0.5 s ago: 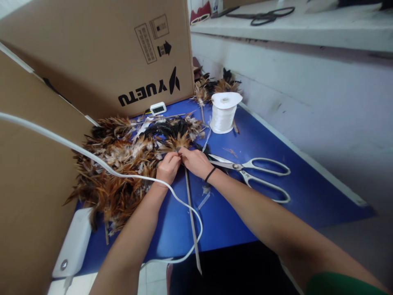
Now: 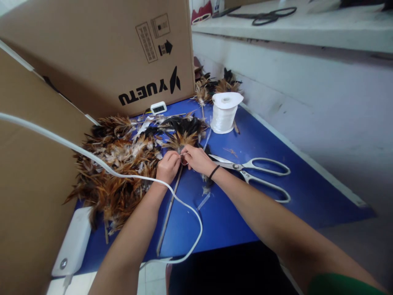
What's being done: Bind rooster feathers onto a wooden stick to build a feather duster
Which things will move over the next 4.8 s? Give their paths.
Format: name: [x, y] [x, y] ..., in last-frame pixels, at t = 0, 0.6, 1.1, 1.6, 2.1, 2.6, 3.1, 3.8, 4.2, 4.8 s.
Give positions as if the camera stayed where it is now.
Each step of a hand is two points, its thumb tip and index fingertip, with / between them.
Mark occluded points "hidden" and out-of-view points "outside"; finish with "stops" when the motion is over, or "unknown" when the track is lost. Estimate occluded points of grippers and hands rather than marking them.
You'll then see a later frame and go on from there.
wooden stick with bound feathers: [181, 149] [183, 150] [179, 148] [178, 149] [178, 148] [177, 148] [179, 149] [168, 144] [158, 146] [166, 150]
white binding ribbon: [184, 159] [184, 154] [184, 152] [182, 154] [183, 152] [183, 156] [185, 155] [181, 144] [180, 151] [174, 153]
left hand: [179, 158]/[181, 159] [179, 153]/[174, 155] [174, 151]/[168, 154] [170, 148]/[164, 151] [168, 148]/[162, 150] [172, 152]/[167, 148] [177, 154]/[175, 156] [172, 148]/[170, 153] [162, 150]/[161, 157] [172, 153]/[169, 158]
right hand: [186, 154]/[181, 156] [188, 151]/[186, 152] [190, 148]/[189, 151] [188, 150]/[188, 153] [189, 150]/[189, 150] [189, 150]/[184, 146] [193, 157]/[186, 153] [198, 152]/[192, 150] [195, 159]/[197, 157] [177, 149]/[177, 153]

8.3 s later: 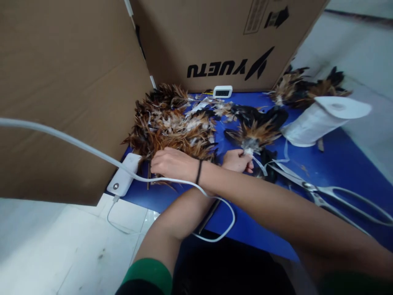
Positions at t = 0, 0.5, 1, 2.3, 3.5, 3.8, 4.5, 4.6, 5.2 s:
wooden stick with bound feathers: [249, 149] [249, 150] [223, 187] [258, 147] [259, 147] [261, 149] [257, 153] stops
white binding ribbon: [260, 165] [259, 165] [293, 148] [264, 166] stops
small tuft of brown feathers: hidden [160, 160] [209, 126] [272, 134] [335, 143] [354, 157] [255, 136] [255, 136] [249, 137]
left hand: [252, 156]/[252, 159] [251, 158]/[249, 161] [256, 151]/[250, 153] [262, 162]/[260, 158] [265, 154]/[254, 162] [267, 155]/[255, 163] [270, 156]/[258, 162] [269, 156]/[257, 162] [267, 156]/[256, 161]
right hand: [155, 175]/[159, 176] [162, 162]/[162, 163] [202, 114]/[196, 119] [268, 151]/[257, 151] [352, 113]/[341, 112] [332, 123]/[315, 118] [261, 148]/[257, 152] [262, 149]/[257, 153] [258, 150]/[245, 149]

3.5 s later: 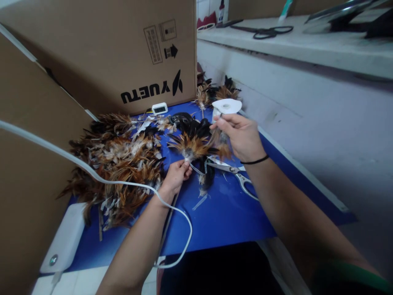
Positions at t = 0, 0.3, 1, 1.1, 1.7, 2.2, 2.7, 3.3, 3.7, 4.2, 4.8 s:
small tuft of brown feathers: [221, 141] [229, 150] [182, 147] [182, 147] [179, 149] [210, 143] [232, 176] [209, 187] [208, 154] [192, 150] [191, 148]
right hand: [218, 120]/[215, 120] [209, 130]/[202, 128] [189, 156]/[190, 159] [190, 156]/[190, 160] [188, 158]/[181, 160] [206, 121]/[189, 114] [219, 156]/[212, 153] [226, 195]/[219, 199] [210, 169]/[213, 169] [188, 162]/[192, 161] [189, 159]/[192, 162]

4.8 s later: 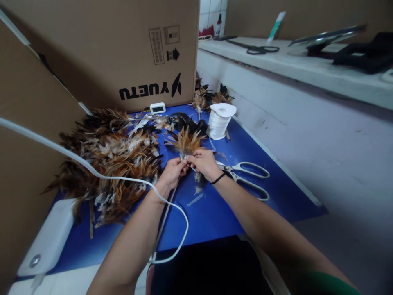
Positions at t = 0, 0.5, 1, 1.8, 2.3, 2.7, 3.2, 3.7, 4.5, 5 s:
white binding ribbon: [195, 168] [195, 168] [194, 166] [194, 167] [197, 166] [199, 166] [197, 168] [197, 170] [190, 166] [192, 159]
left hand: [192, 159]/[189, 164] [191, 159]/[187, 165] [190, 159]/[187, 166] [192, 159]/[189, 167] [193, 159]/[190, 166] [194, 160]/[192, 167] [197, 162]/[197, 168] [196, 162]/[192, 168] [189, 158]/[186, 165] [184, 156]/[181, 161]
right hand: [187, 157]/[189, 160] [200, 159]/[195, 154] unknown

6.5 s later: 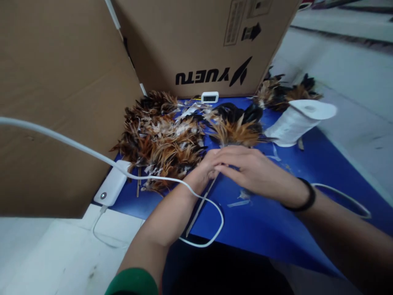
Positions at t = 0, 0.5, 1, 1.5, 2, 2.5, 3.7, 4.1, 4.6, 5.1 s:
wooden stick with bound feathers: [229, 146] [232, 149] [206, 191] [235, 151] [234, 146] [242, 147] [243, 151] stops
white binding ribbon: [244, 153] [247, 159] [248, 158] [248, 158] [245, 154] [253, 157] hidden hidden [253, 160] [254, 162]
small tuft of brown feathers: hidden [148, 149] [198, 154] [240, 140] [257, 175] [257, 143] [254, 149] [253, 147] [257, 145] hidden
right hand: [219, 166]/[211, 171] [147, 166]/[152, 171] [195, 140]/[186, 140] [263, 132]/[253, 130] [261, 169]/[247, 169] [268, 153]/[257, 152] [257, 156]/[249, 158] [254, 157]/[251, 155] [264, 151]/[260, 150] [225, 152]/[222, 155]

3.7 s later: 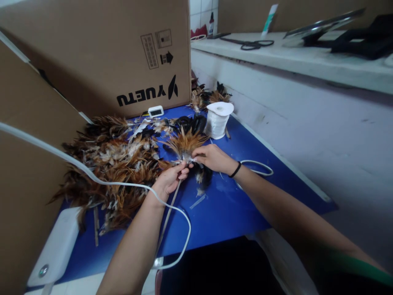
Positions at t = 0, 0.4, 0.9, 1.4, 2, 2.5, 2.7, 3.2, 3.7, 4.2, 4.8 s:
right hand: [196, 158]/[192, 161] [195, 159]/[193, 158] [196, 154]/[195, 153] [170, 164]/[171, 166] [174, 148]/[172, 148] [179, 151]/[176, 150] [178, 151]/[176, 150] [179, 150]/[177, 149] [180, 151]/[177, 150] [180, 153]/[178, 152] [182, 147]/[180, 146]

